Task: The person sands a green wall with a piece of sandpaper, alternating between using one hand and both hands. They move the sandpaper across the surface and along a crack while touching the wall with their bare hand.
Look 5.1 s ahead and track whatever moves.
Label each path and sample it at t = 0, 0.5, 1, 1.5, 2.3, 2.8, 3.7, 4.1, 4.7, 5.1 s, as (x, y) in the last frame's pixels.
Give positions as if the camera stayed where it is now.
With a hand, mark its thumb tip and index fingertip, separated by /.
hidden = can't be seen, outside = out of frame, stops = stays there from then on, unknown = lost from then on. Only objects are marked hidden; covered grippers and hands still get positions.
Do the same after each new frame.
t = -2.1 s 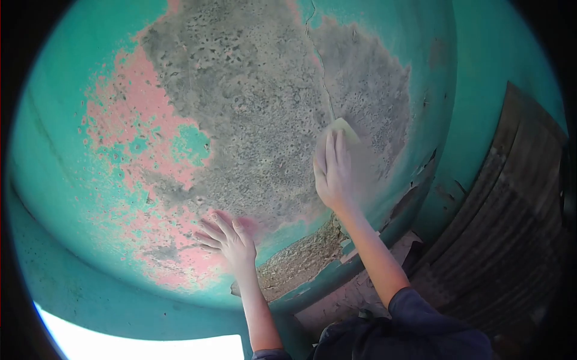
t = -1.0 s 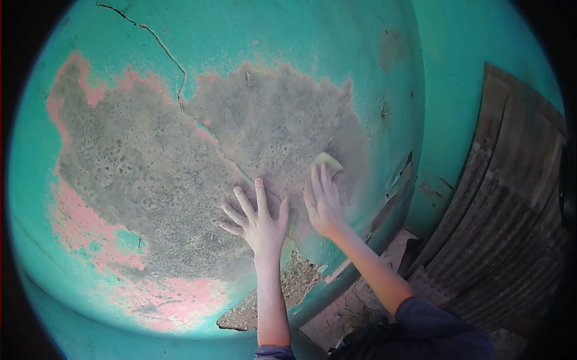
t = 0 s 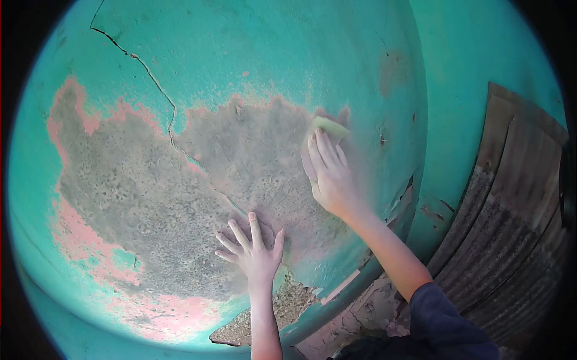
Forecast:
pale green sandpaper sheet: (325, 137) (321, 92) (323, 87) (331, 101) (323, 87) (318, 103) (328, 131) (296, 162) (226, 265) (204, 274)
left hand: (282, 234)/(248, 214) (284, 237)/(249, 214) (284, 237)/(250, 213) (273, 210)/(245, 183) (275, 207)/(244, 182) (277, 208)/(245, 182) (282, 229)/(259, 202) (277, 263)/(253, 244) (222, 307)/(194, 298) (205, 316)/(178, 308)
right hand: (314, 171)/(314, 138) (311, 127)/(310, 90) (311, 121)/(311, 85) (319, 138)/(319, 102) (315, 126)/(312, 89) (310, 144)/(306, 106) (319, 166)/(319, 130) (291, 203)/(281, 170) (234, 286)/(216, 267) (212, 293)/(195, 273)

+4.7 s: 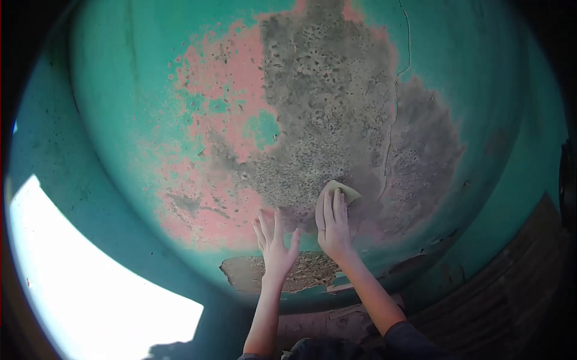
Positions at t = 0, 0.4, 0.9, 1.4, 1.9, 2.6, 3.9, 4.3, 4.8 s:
pale green sandpaper sheet: (336, 196) (313, 193) (306, 216) (319, 229) (340, 228) (373, 218) hidden (405, 215) (421, 201)
left hand: (298, 233)/(277, 210) (271, 234)/(250, 212) (274, 243)/(255, 220) (278, 250)/(261, 228) (273, 255)/(260, 232) (329, 234)/(318, 206) (371, 213)/(373, 179) unknown
right hand: (324, 219)/(329, 193) (301, 215)/(308, 186) (290, 235)/(303, 207) (305, 241)/(320, 222) (320, 238)/(339, 225) (350, 227)/(369, 216) unknown

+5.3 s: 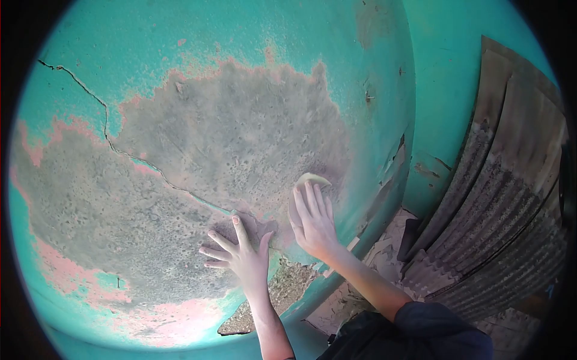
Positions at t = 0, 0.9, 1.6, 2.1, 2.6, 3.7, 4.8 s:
pale green sandpaper sheet: (308, 191) (296, 207) (313, 209) (318, 214) (337, 183) (354, 156) (326, 162)
right hand: (296, 219)/(299, 188) (288, 241)/(285, 209) (295, 233)/(305, 207) (300, 233)/(312, 209) (318, 206)/(327, 183) (339, 173)/(349, 152) (310, 191)/(315, 164)

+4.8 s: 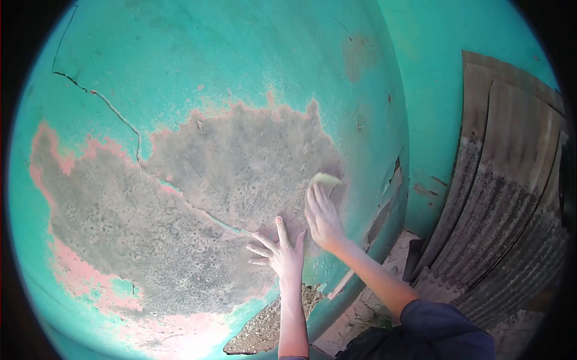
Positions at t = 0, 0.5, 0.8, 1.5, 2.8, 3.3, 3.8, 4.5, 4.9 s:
pale green sandpaper sheet: (323, 187) (298, 217) (260, 216) (217, 284) (133, 318) (153, 325) (201, 330) (158, 352) (151, 353)
left hand: (304, 236)/(275, 218) (294, 264)/(271, 247) (257, 281)/(225, 269) (242, 322)/(214, 312) (149, 308)/(128, 309) (164, 313)/(145, 318) (206, 318)/(191, 325) (162, 343)/(151, 345) (157, 343)/(145, 346)
right hand: (309, 213)/(313, 189) (288, 243)/(283, 220) (261, 246)/(251, 216) (228, 302)/(206, 284) (138, 294)/(126, 297) (140, 295)/(127, 299) (142, 299)/(129, 302) (172, 318)/(158, 320) (176, 315)/(161, 316)

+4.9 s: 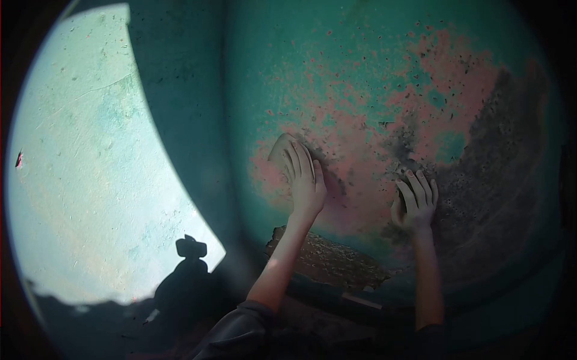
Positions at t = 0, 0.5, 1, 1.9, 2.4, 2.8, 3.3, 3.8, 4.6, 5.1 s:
pale green sandpaper sheet: (289, 154) (387, 188) (415, 216) (509, 232) (524, 233) (526, 233) (544, 218) (540, 224) (528, 239) (508, 255)
left hand: (319, 164)/(297, 143) (396, 216)/(405, 187) (404, 231)/(418, 201) (474, 241)/(488, 222) (473, 240)/(485, 215) (481, 244)/(489, 215) unknown
right hand: (402, 197)/(401, 181) (396, 223)/(400, 209) (407, 238)/(414, 219) (490, 232)/(508, 226) (509, 234)/(525, 226) (510, 243)/(526, 228) (529, 225)/(545, 211) (525, 230)/(539, 217) (512, 243)/(530, 232) (495, 257)/(512, 249)

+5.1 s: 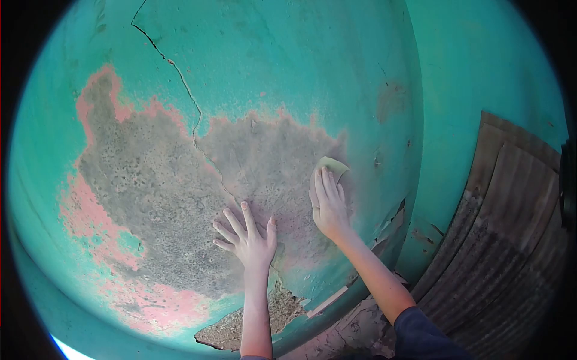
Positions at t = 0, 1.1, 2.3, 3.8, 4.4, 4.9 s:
pale green sandpaper sheet: (328, 174) (326, 145) (290, 122) (157, 148) (106, 194) (82, 173)
right hand: (318, 194)/(321, 166) (319, 174)/(317, 144) (282, 157)/(274, 123) (166, 185)/(143, 159) (122, 219)/(98, 201) (99, 199)/(79, 183)

